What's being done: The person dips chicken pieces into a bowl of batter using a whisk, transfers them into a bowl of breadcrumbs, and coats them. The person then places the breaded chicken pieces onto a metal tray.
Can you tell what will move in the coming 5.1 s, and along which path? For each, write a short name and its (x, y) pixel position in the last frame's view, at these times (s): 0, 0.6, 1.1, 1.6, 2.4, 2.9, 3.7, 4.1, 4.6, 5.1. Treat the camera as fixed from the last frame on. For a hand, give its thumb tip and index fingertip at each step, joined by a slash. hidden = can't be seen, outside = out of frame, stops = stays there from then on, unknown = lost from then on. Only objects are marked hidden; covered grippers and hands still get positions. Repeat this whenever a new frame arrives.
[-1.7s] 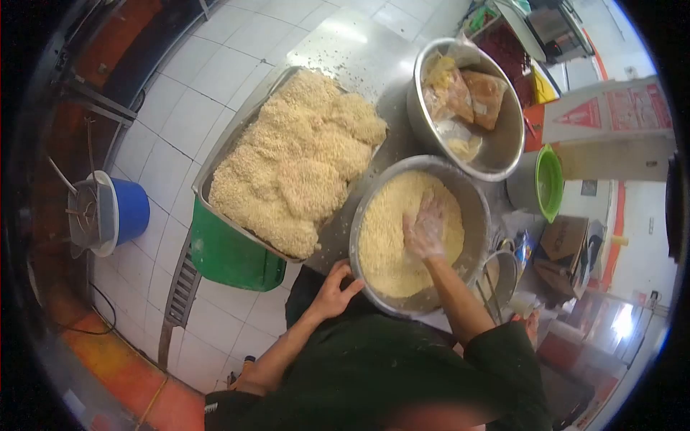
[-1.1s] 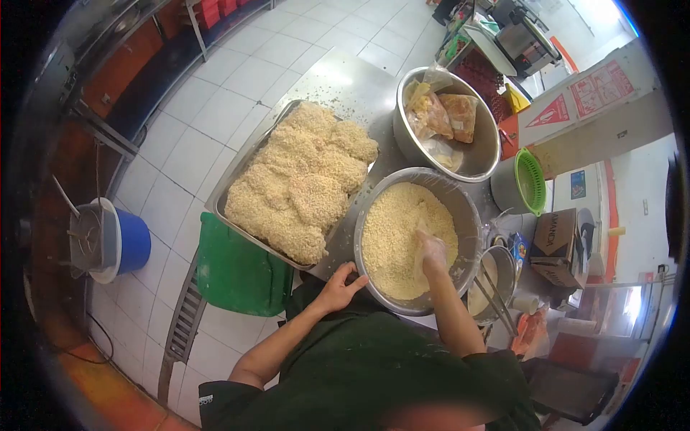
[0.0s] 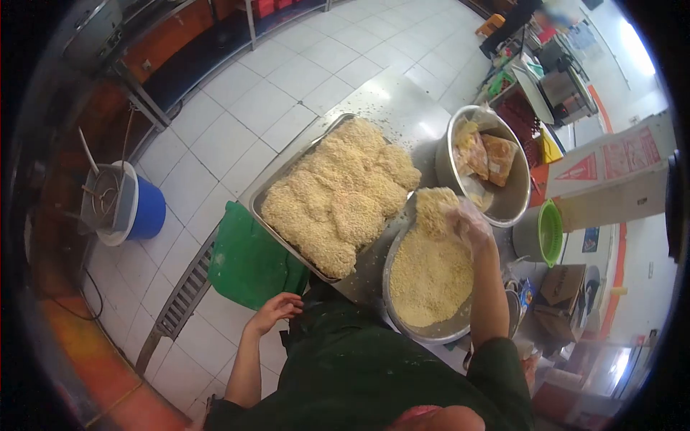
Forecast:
metal tongs: hidden hidden hidden (491, 339) (497, 350) (525, 352) (524, 332) (517, 344) (526, 350) (526, 350)
breaded chicken piece: (437, 212) (388, 178) (382, 188) stops
breaded chicken piece: hidden hidden hidden hidden (480, 337) (511, 317) (498, 286) (426, 275) stops
left hand: (294, 306)/(299, 299) (278, 330)/(278, 330) (281, 315)/(280, 315) (289, 296)/(288, 296) (282, 299)/(285, 296) (284, 289)/(285, 288) (293, 296)/(292, 293) (299, 301)/(302, 296) (385, 291)/(381, 281) (393, 289)/(392, 283)
right hand: (452, 215)/(448, 207) (384, 187)/(386, 170) (399, 197)/(402, 168) (488, 339)/(502, 332) (497, 353)/(498, 346) (520, 366)/(524, 357) (513, 355)/(518, 342) (494, 355)/(503, 339) (475, 290)/(466, 277) (440, 295)/(448, 267)

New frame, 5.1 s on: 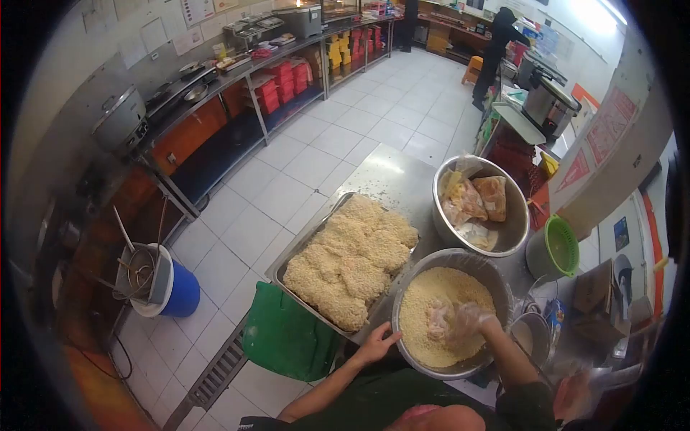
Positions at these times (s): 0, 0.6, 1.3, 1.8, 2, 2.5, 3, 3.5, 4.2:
breaded chicken piece: (438, 319) (443, 311) (448, 302) (454, 303) (454, 303) (451, 306) (457, 307) (454, 302) (456, 299)
right hand: (453, 332)/(458, 306) (438, 307)/(446, 289) (451, 309)/(459, 299) (445, 346)/(466, 332) (457, 337)/(471, 327) (434, 308)/(449, 292) (448, 308)/(451, 301) (465, 304)/(471, 294) (435, 344)/(448, 328)

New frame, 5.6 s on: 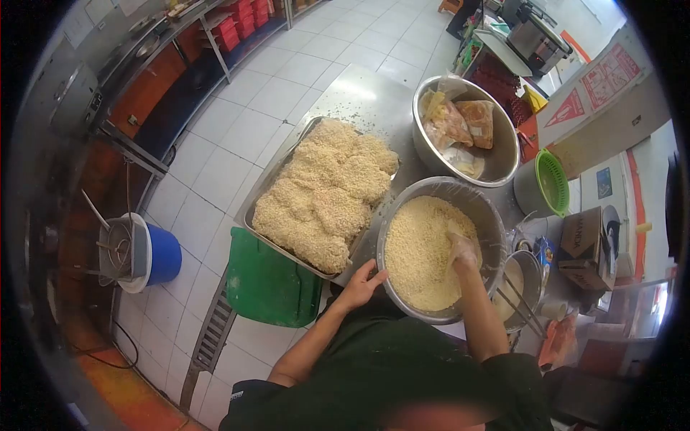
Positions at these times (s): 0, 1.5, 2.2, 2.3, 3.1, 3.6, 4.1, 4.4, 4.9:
metal tongs: (522, 306) hidden hidden hidden hidden (527, 305) (541, 320) (529, 316) (555, 310)
breaded chicken piece: (453, 239) (437, 207) (344, 142) (343, 143) (338, 140) stops
small battered chicken piece: hidden hidden hidden hidden hidden (506, 305) (508, 307) (499, 303) (525, 288)
left hand: (387, 271)/(387, 264) (346, 295)/(351, 292) (304, 344)/(308, 345) (306, 344)/(309, 347) (314, 324)/(319, 328) (316, 305)/(317, 305) (329, 319)/(325, 318) (341, 332)/(335, 328) (339, 329)/(335, 326)
right hand: (448, 236)/(450, 239) (449, 201)/(440, 189) (319, 128)/(329, 127) (320, 132)/(329, 121) (442, 182)/(441, 155) (521, 312)/(539, 296) (534, 324)/(533, 315) (530, 323)/(528, 315) (555, 320)/(553, 315)

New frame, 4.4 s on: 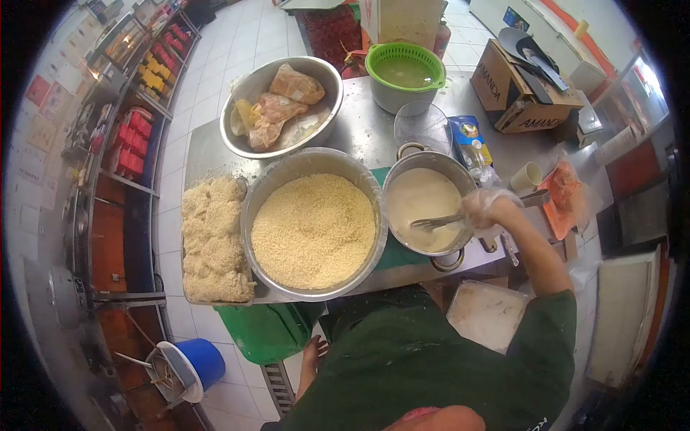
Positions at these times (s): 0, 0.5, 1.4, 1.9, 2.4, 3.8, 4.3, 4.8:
metal tongs: (471, 215) (491, 191) (480, 210) (475, 198) (483, 186) (419, 232) stops
small battered chicken piece: (418, 228) (425, 196) (418, 225) (409, 214) (416, 187) (295, 241) (289, 234) (295, 231)
left hand: (317, 336)/(317, 335) (316, 334)/(318, 333) (316, 334)/(318, 334) (315, 335)/(317, 335) (317, 331)/(319, 331) (270, 290)/(271, 290) (264, 288)/(266, 285) (265, 285)/(268, 283)
right hand: (474, 225)/(469, 216) (497, 203)/(494, 198) (478, 222)/(477, 204) (477, 209)/(482, 207) (500, 195)/(499, 191) (294, 253)/(301, 239) (292, 232)/(291, 221) (327, 264)/(334, 236)

